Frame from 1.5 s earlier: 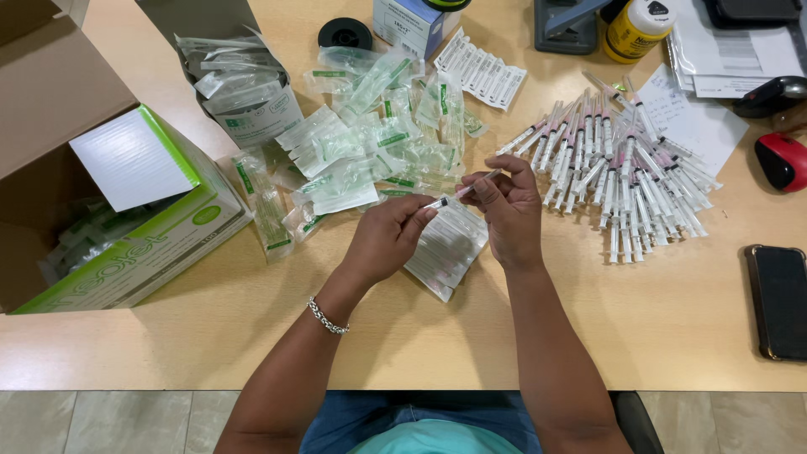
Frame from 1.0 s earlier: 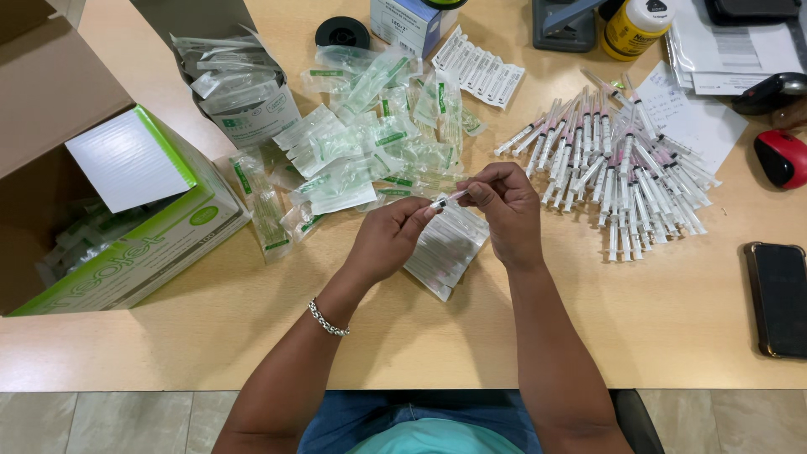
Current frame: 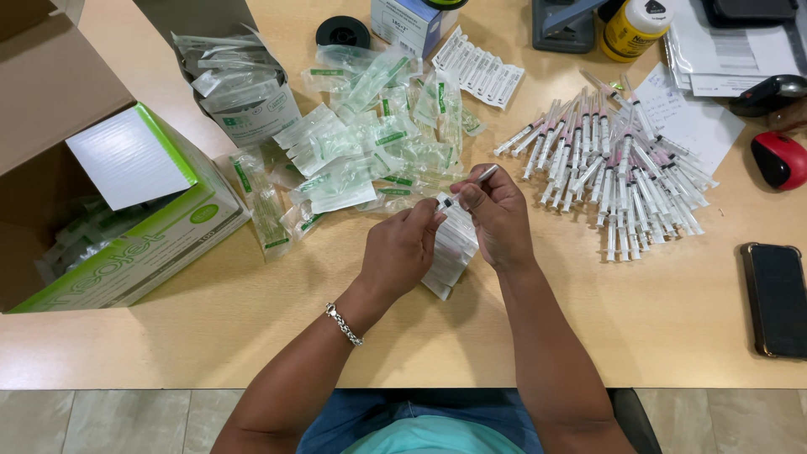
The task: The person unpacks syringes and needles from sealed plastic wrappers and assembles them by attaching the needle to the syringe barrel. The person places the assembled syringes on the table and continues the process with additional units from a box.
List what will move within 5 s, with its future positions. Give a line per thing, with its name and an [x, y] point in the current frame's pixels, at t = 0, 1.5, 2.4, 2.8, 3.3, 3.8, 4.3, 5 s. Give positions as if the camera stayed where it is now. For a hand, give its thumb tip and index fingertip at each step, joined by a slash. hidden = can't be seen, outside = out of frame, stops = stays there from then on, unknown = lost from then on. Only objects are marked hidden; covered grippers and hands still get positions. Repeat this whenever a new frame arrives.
white blister strip of needles: [449, 250] [444, 244] [438, 205] [429, 206] [422, 196] [427, 194] [393, 201] [393, 221]
left hand: [441, 218]/[437, 205] [431, 245]/[416, 213] [423, 204]/[426, 211] [432, 204]/[423, 210] [418, 196]/[413, 209] [410, 191]/[408, 208] [369, 198]/[368, 195] [103, 226]/[66, 226]
right hand: [463, 185]/[471, 181] [463, 236]/[480, 226] [445, 206]/[444, 226] [443, 209]/[439, 229] [426, 215]/[451, 240] [448, 194]/[443, 193] [434, 238]/[427, 234] [358, 283]/[353, 289]

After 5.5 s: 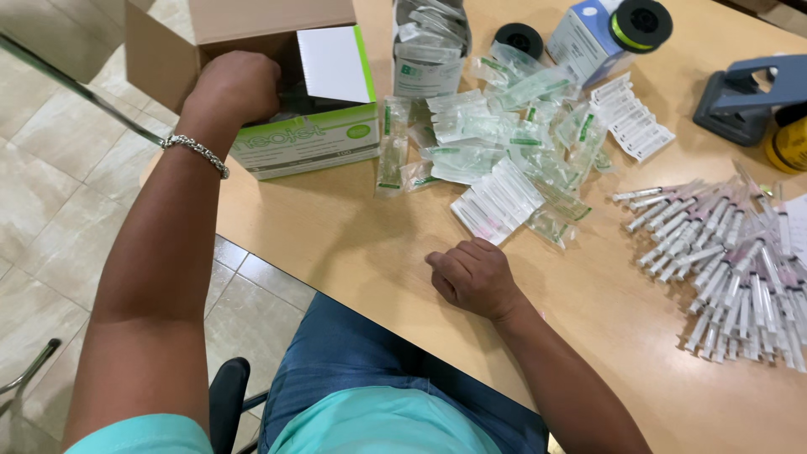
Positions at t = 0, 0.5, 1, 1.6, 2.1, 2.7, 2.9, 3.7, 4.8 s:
capped needle with pink hub: [550, 300] [550, 300] [550, 300] [550, 300] [550, 300] hidden hidden hidden [560, 237]
clear syringe with black stopper: hidden [263, 55] [466, 90] [558, 185] [533, 200] [534, 207] [531, 199] [532, 194] [474, 155]
clear syringe wrapper with green label: hidden [263, 55] [465, 92] [558, 188] [533, 205] [527, 208] [524, 199] [515, 203] [595, 143]
left hand: [259, 101]/[267, 100] [215, 38]/[238, 45] [385, 55]/[390, 59] [506, 165]/[505, 171] [511, 179]/[513, 183] [525, 207]/[502, 207] [520, 199]/[496, 203] [516, 191]/[530, 182] [464, 121]/[469, 135]
right hand: [437, 258]/[433, 262] [441, 257]/[440, 259] [601, 201]/[602, 192] [553, 277]/[563, 281] [556, 212]/[573, 194] [544, 210]/[548, 201] [539, 204]/[542, 197] [547, 209]/[553, 196] [542, 266]/[553, 271]

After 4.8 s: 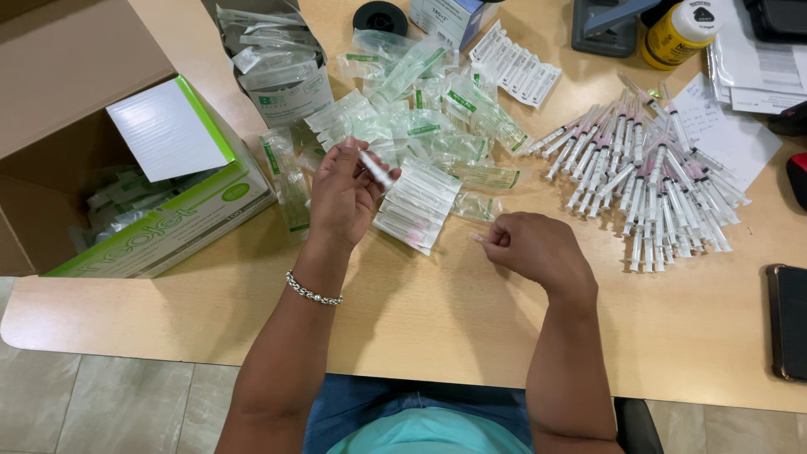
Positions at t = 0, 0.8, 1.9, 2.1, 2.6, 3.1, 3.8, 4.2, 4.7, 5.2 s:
capped needle with pink hub: [483, 240] [471, 204] [461, 218] [460, 229] [462, 214] [457, 210] [490, 167] [572, 163] hidden hidden
clear syringe with black stopper: [375, 169] [433, 206] [433, 216] [435, 226] [436, 211] [439, 209] [453, 197] [548, 195] hidden hidden
left hand: [349, 139]/[362, 149] [446, 210]/[441, 201] [444, 206]/[429, 210] [453, 227]/[427, 217] [434, 218]/[432, 214] [435, 207]/[438, 199] [449, 209]/[461, 179] [454, 209]/[460, 188] [415, 186]/[413, 171] [406, 206]/[388, 196]
right hand: [484, 252]/[496, 251] [483, 197]/[472, 197] [458, 208]/[447, 216] [459, 222]/[449, 240] [458, 210]/[461, 201] [456, 207]/[459, 210] [450, 200]/[458, 203] [566, 170]/[577, 161] [607, 166]/[609, 159] [447, 209]/[454, 212]

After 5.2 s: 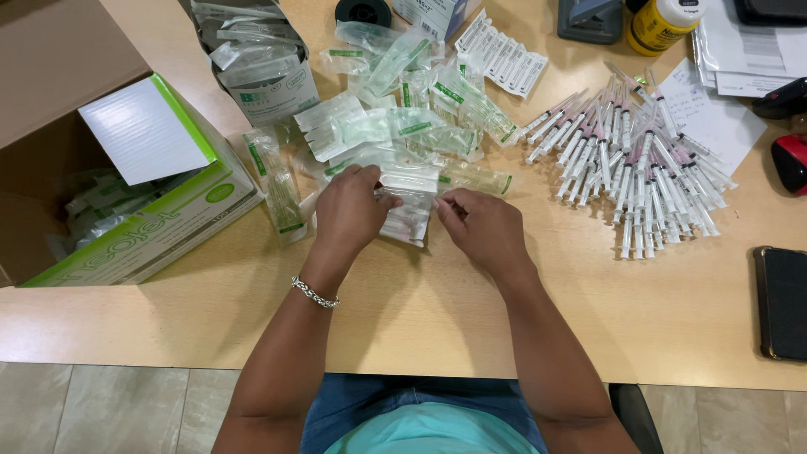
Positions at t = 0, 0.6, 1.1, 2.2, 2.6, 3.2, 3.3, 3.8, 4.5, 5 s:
white blister strip of needles: [406, 202] [442, 174] [441, 173] [427, 166] [420, 163] [353, 159] [356, 157] [376, 143] stops
capped needle with pink hub: hidden hidden hidden hidden [461, 204] [417, 232] [408, 229] [419, 224] [413, 222] [411, 221]
left hand: [394, 201]/[376, 191] [424, 188]/[422, 192] [412, 190]/[409, 194] [404, 178]/[401, 185] [407, 178]/[404, 181] [356, 166]/[302, 142] [360, 166]/[317, 146] [234, 155]/[195, 126] [66, 188]/[91, 189] outside
right hand: [435, 203]/[443, 205] [451, 177]/[447, 200] [438, 191]/[448, 220] [465, 202]/[446, 176] [468, 177]/[462, 177] [418, 246]/[422, 228] [420, 245]/[423, 230] [432, 234]/[431, 225] [424, 225]/[423, 226] [426, 221]/[429, 228]

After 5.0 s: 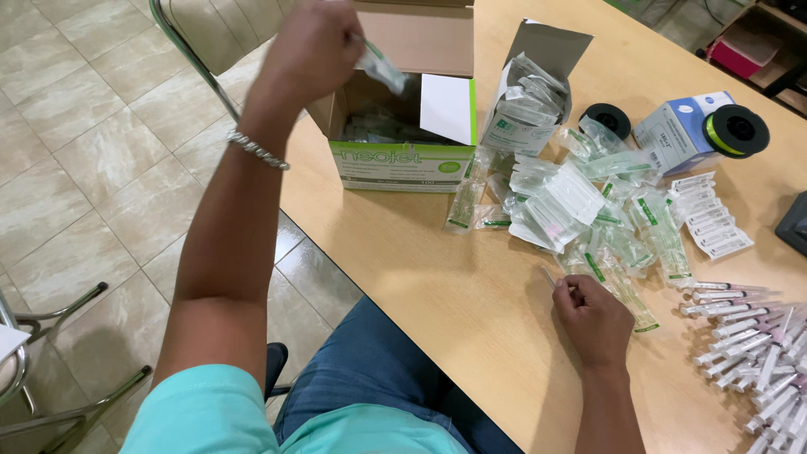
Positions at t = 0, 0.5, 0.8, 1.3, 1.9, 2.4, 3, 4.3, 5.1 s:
capped needle with pink hub: [551, 279] [561, 287] [561, 287] [561, 287] [561, 287] [561, 287] [561, 287] [558, 284] [651, 299]
clear syringe with black stopper: [377, 64] [610, 211] [616, 275] [599, 270] [600, 264] [637, 267] [606, 256] [542, 209] [605, 270]
clear syringe wrapper with green label: [377, 64] [612, 213] [615, 275] [597, 272] [598, 264] [607, 268] [587, 263] [623, 246] [623, 246]
left hand: [345, 42]/[354, 54] [560, 194]/[563, 182] [591, 268]/[590, 257] [586, 268]/[581, 263] [584, 267]/[568, 262] [607, 276]/[591, 264] [600, 246]/[607, 238] [560, 201]/[578, 193] [617, 275]/[629, 270]
right hand: [565, 286]/[562, 294] [608, 287]/[630, 257] [656, 288]/[651, 279] [614, 277]/[616, 271] [605, 273]/[611, 261] [634, 277]/[643, 265] [627, 281]/[621, 278] [556, 290]/[564, 287] [653, 293]/[644, 290]

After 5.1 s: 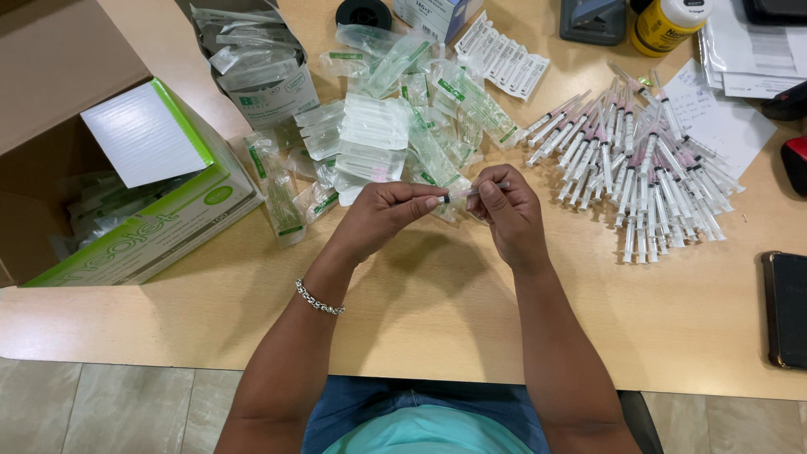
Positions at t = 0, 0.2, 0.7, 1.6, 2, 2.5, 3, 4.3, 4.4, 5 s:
capped needle with pink hub: [489, 188] [486, 188] [484, 192] [493, 180] [517, 170] [519, 173] [494, 185] hidden hidden hidden
clear syringe with black stopper: [429, 199] [427, 198] [431, 200] [452, 205] [471, 204] [467, 194] [453, 221] hidden hidden hidden
left hand: [440, 198]/[449, 184] [436, 194]/[446, 182] [438, 199]/[444, 193] [457, 214]/[453, 199] [452, 229]/[470, 206] [442, 204]/[459, 196] [453, 218]/[463, 231] [419, 181]/[421, 180] [420, 184]/[422, 182] [410, 182]/[406, 175]
right hand: [486, 183]/[479, 183] [491, 180]/[484, 184] [476, 198]/[484, 189] [481, 182]/[490, 180] [510, 166]/[511, 163] [510, 169]/[517, 170] [483, 194]/[487, 177] [584, 160]/[611, 150] [605, 157]/[635, 150] [529, 160]/[535, 158]

